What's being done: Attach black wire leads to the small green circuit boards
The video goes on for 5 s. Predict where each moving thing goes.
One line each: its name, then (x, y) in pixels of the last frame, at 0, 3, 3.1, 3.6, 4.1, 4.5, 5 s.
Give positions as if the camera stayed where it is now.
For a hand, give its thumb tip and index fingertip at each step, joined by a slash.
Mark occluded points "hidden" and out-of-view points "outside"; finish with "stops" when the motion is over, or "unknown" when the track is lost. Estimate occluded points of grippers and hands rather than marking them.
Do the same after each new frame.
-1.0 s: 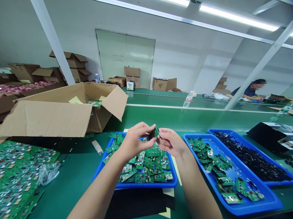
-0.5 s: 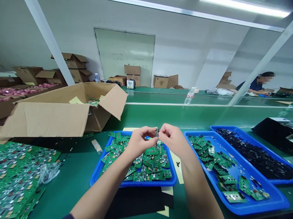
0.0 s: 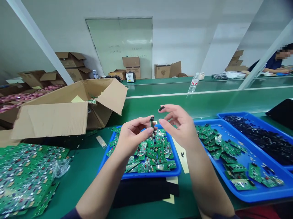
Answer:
blue-handled cutters: hidden (189, 146) (189, 149) (193, 152) stops
black adhesive sheet with yellow backing: (141, 192) (141, 192) (141, 192) (137, 198) (135, 201) (129, 206) (126, 209)
long black adhesive strip: hidden hidden hidden hidden hidden (134, 187) (243, 174)
left hand: (154, 131)/(153, 119) outside (113, 207)/(116, 197) (124, 194)/(123, 182) (124, 198)/(128, 192) (120, 195)/(120, 183) (99, 205)/(104, 202)
right hand: (160, 121)/(160, 112) (186, 152)/(188, 155) (189, 152)/(188, 156) (135, 195)/(126, 190) (127, 191)/(123, 191) (140, 184)/(136, 189) (250, 174)/(261, 176)

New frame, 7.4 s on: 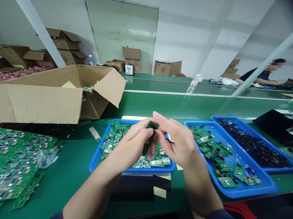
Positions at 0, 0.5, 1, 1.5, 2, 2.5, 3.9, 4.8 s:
long black adhesive strip: (158, 132) (159, 123) (174, 122) (165, 103) (174, 104) (190, 137) (164, 129) (174, 105)
small green circuit board: (150, 136) (149, 132) (149, 134) (148, 118) (156, 122) (150, 124) (152, 129) (155, 120)
left hand: (153, 130)/(163, 140) (152, 122)/(162, 117) (159, 123)/(164, 130) (149, 117)/(156, 120) (158, 128)/(163, 116) (149, 129)/(157, 118) (154, 123)/(160, 129) (152, 125)/(163, 116)
right hand: (158, 133)/(154, 113) (162, 127)/(167, 101) (169, 120)/(163, 122) (223, 110)/(256, 91) (170, 123)/(164, 121) (186, 106)/(198, 91) (160, 124)/(159, 117) (169, 125)/(164, 123)

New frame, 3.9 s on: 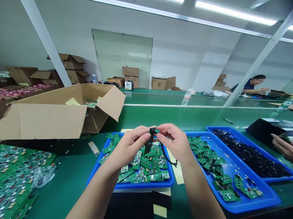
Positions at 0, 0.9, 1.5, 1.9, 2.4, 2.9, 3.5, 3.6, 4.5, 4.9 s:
long black adhesive strip: (160, 140) (166, 119) (158, 163) (160, 158) (166, 153) (174, 159) (169, 162) (168, 161) (171, 108) (158, 116)
small green circuit board: (149, 141) (151, 132) (150, 133) (149, 132) (150, 133) (151, 136) (153, 142) (154, 141) (155, 133) (161, 142)
left hand: (151, 135)/(157, 140) (149, 137)/(158, 129) (149, 138)/(157, 131) (148, 137)/(156, 130) (148, 136)/(155, 127) (153, 141)/(156, 130) (155, 149)/(161, 139) (156, 146)/(161, 136) (156, 136)/(158, 130) (158, 135)/(163, 133)
right hand: (156, 135)/(156, 129) (164, 136)/(159, 134) (164, 133)/(157, 135) (155, 141)/(154, 139) (157, 136)/(155, 141) (156, 138)/(156, 148) (156, 147)/(162, 152) (158, 144)/(165, 149) (159, 129)/(170, 105) (164, 129)/(160, 117)

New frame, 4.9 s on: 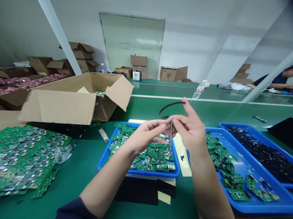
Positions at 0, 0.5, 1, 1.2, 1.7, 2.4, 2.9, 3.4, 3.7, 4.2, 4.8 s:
long black adhesive strip: (168, 106) (209, 124) (205, 111) (179, 116) (172, 123) (170, 136) (162, 128) (173, 120) (171, 121) hidden hidden
small green circuit board: (171, 134) (206, 133) hidden hidden hidden hidden hidden hidden hidden hidden hidden
small green circuit board: hidden hidden hidden (145, 121) (158, 126) (149, 119) (147, 119) (153, 122) (156, 121) (156, 128) (159, 130)
left hand: (168, 127)/(172, 124) (139, 136)/(133, 136) (138, 131)/(136, 125) (150, 126)/(148, 114) (165, 133)/(163, 118) (149, 112)/(154, 108) (145, 113)/(147, 112) (161, 124)/(158, 122) (161, 125)/(157, 116) (162, 126)/(161, 127) (164, 126)/(168, 131)
right hand: (174, 121)/(171, 107) (209, 127)/(214, 116) (207, 113)/(210, 105) (186, 113)/(183, 110) (166, 123)/(169, 114) (172, 132)/(175, 124) (153, 132)/(162, 117) (166, 123)/(172, 109) (166, 123)/(170, 109) (172, 123)/(163, 116) (167, 130)/(164, 109)

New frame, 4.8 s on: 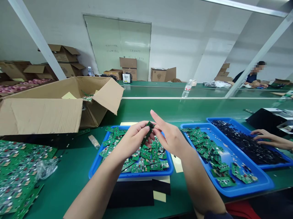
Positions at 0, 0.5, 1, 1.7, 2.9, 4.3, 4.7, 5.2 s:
long black adhesive strip: hidden hidden hidden (158, 127) (159, 110) (171, 143) (152, 123) (156, 130)
small green circuit board: (148, 132) (148, 135) (147, 132) (149, 132) (146, 123) (150, 128) (150, 126) (153, 137)
left hand: (153, 127)/(157, 131) (154, 127)/(159, 132) (152, 121)/(153, 129) (155, 127)/(152, 135) (150, 128)/(153, 115) (151, 136)/(158, 123) (152, 129)/(156, 118) (157, 144)/(160, 142)
right hand: (156, 131)/(151, 111) (156, 131)/(148, 113) (159, 127)/(152, 122) (164, 124)/(160, 126) (161, 126)/(158, 125) (152, 132)/(156, 141) (151, 128)/(151, 125) (164, 123)/(155, 120)

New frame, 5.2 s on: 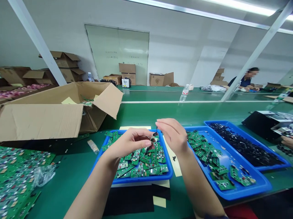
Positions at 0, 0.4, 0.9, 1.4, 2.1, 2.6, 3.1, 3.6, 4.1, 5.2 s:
long black adhesive strip: (155, 134) (157, 122) (169, 127) (162, 144) (168, 146) (164, 145) (163, 116) (180, 111) hidden (160, 116)
small green circuit board: (152, 141) (148, 128) (151, 131) (148, 129) (152, 132) (154, 131) (155, 133) (177, 127) hidden hidden
left hand: (156, 147)/(159, 145) (146, 132)/(153, 123) (148, 135)/(156, 125) (144, 131)/(151, 125) (149, 137)/(158, 127) (155, 137)/(161, 127) (156, 135)/(160, 135) (145, 139)/(143, 136) (134, 144)/(131, 142) (148, 129)/(147, 126)
right hand: (163, 127)/(154, 124) (157, 139)/(155, 127) (160, 131)/(155, 131) (161, 129)/(153, 137) (155, 137)/(156, 146) (158, 136)/(163, 143) (160, 128)/(165, 112) (180, 122)/(181, 110) unknown

